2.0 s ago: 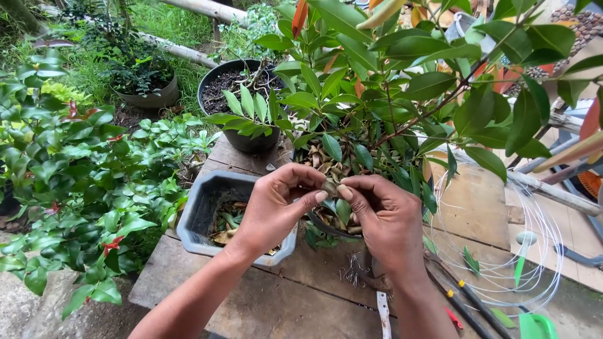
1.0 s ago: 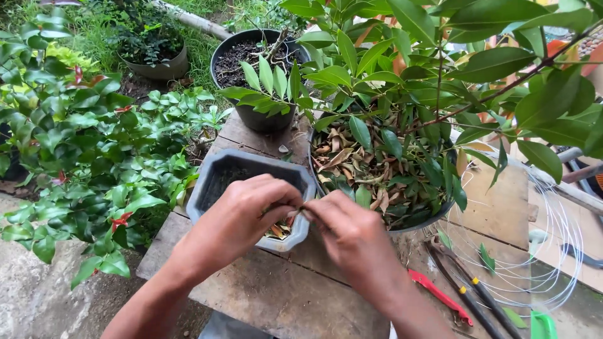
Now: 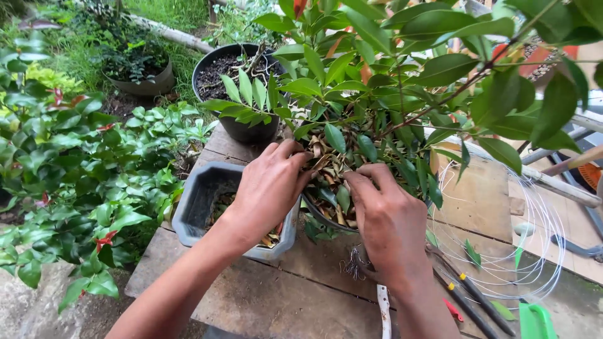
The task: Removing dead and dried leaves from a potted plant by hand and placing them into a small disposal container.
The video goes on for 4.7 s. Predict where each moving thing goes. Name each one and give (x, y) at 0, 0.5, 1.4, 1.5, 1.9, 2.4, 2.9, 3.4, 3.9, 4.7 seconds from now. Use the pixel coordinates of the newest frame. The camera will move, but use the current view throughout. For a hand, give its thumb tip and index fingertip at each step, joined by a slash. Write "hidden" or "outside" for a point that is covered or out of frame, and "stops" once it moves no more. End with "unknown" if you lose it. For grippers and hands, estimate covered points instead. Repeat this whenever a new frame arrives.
rolled tan dried leaf: hidden hidden hidden hidden hidden (357, 199) (359, 189) (349, 186) hidden hidden
left hand: (309, 175)/(308, 163) (320, 167)/(316, 162) (330, 190)/(332, 176) (343, 197)/(339, 180) (341, 199)/(341, 185) (347, 211)/(350, 189) (352, 194)/(351, 185) (341, 190)/(343, 180) (317, 179)/(316, 171) (340, 182)/(344, 155)
right hand: (350, 187)/(344, 177) (357, 184)/(350, 178) (380, 215)/(375, 191) (374, 229)/(369, 202) (371, 197)/(366, 192) (372, 206)/(367, 195) (380, 193)/(370, 185) (357, 198)/(354, 178) (380, 209)/(377, 182) (365, 207)/(359, 183)

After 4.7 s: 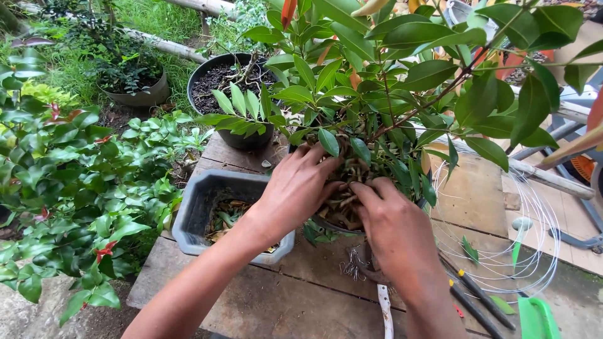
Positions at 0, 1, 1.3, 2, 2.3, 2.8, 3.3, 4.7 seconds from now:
left hand: (335, 184)/(339, 158) (317, 168)/(334, 157) (316, 173)/(336, 165) (309, 187)/(314, 175) (337, 188)/(335, 175) (347, 171)/(342, 170) (295, 175)/(293, 175) (268, 218)/(265, 194)
right hand: (361, 208)/(354, 185) (376, 202)/(361, 179) (361, 205)/(351, 186) (362, 197)/(362, 177) (389, 186)/(399, 179) (409, 195)/(414, 189) (367, 204)/(367, 188) (296, 222)/(292, 210)

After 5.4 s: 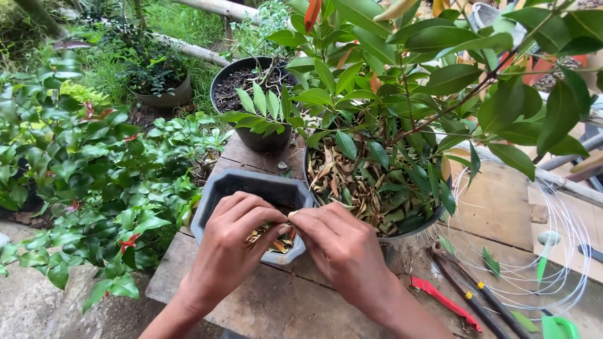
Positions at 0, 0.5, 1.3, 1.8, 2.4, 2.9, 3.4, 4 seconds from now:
left hand: (286, 225)/(281, 221) (269, 217)/(261, 225) (324, 204)/(318, 170) (307, 188)/(326, 179) (311, 184)/(319, 182) (291, 190)/(304, 188) stops
right hand: (296, 228)/(291, 213) (290, 222)/(291, 216) (372, 226)/(355, 204) (387, 196)/(388, 184) (343, 206)/(350, 190) (337, 213)/(341, 195) (331, 211)/(330, 191) (325, 205)/(318, 185)

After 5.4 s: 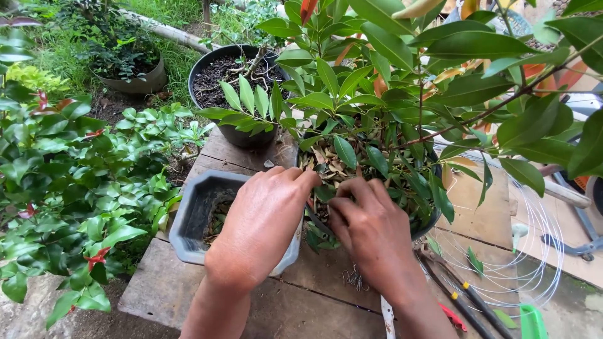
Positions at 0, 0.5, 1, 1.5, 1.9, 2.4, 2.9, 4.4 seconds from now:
left hand: (294, 201)/(306, 198) (318, 199)/(316, 200) (320, 204)/(306, 203) (234, 205)/(238, 185) (324, 193)/(322, 185) (224, 231)/(226, 202) (317, 199)/(319, 171) (347, 183)/(345, 178)
right hand: (329, 214)/(334, 204) (342, 205)/(340, 195) (333, 209)/(337, 192) (337, 202)/(338, 191) (340, 203)/(339, 188) (356, 225)/(357, 199) (358, 218)/(348, 189) (359, 201)/(361, 179)

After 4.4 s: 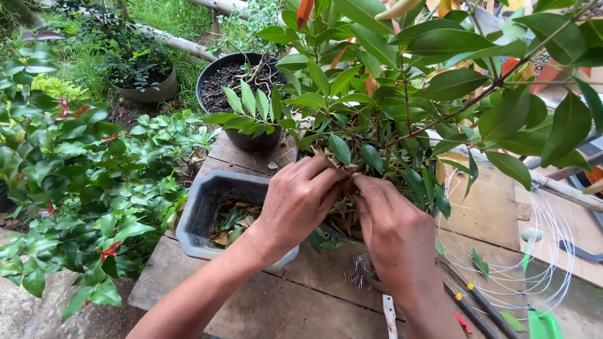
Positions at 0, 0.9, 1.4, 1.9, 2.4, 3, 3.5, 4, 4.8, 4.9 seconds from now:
left hand: (344, 179)/(342, 175) (354, 194)/(354, 169) (344, 189)/(343, 182) (349, 198)/(342, 181) (325, 182)/(323, 181) (354, 217)/(355, 190) (348, 190)/(343, 183) (330, 184)/(333, 160) (350, 183)/(356, 174) (351, 182)/(356, 176)
right hand: (357, 198)/(357, 176) (360, 200)/(364, 187) (364, 196)/(361, 180) (365, 196)/(360, 179) (387, 230)/(376, 199) (380, 224)/(372, 200) (390, 212)/(382, 195) (372, 216)/(360, 195) (391, 217)/(381, 190) (388, 217)/(380, 187)

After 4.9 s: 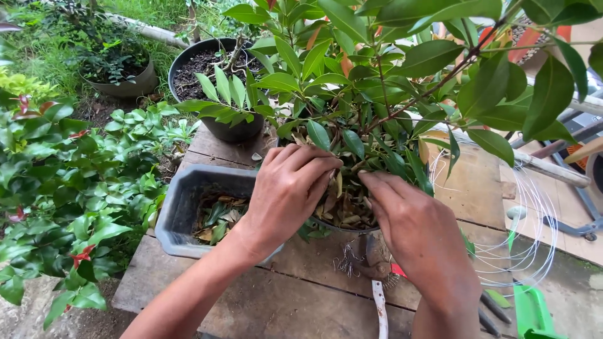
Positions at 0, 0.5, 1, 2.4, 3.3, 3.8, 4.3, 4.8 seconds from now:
left hand: (332, 169)/(337, 163) (306, 167)/(330, 158) (338, 179)/(337, 164) (332, 176)/(331, 171) (335, 179)/(338, 179) (239, 195)/(236, 180) (293, 186)/(288, 160) (309, 165)/(307, 157)
right hand: (372, 203)/(362, 173) (358, 184)/(352, 171) (347, 183)/(354, 173) (344, 187)/(350, 168) (351, 184)/(353, 150) (343, 204)/(341, 177) (347, 183)/(341, 167) (352, 179)/(351, 167)

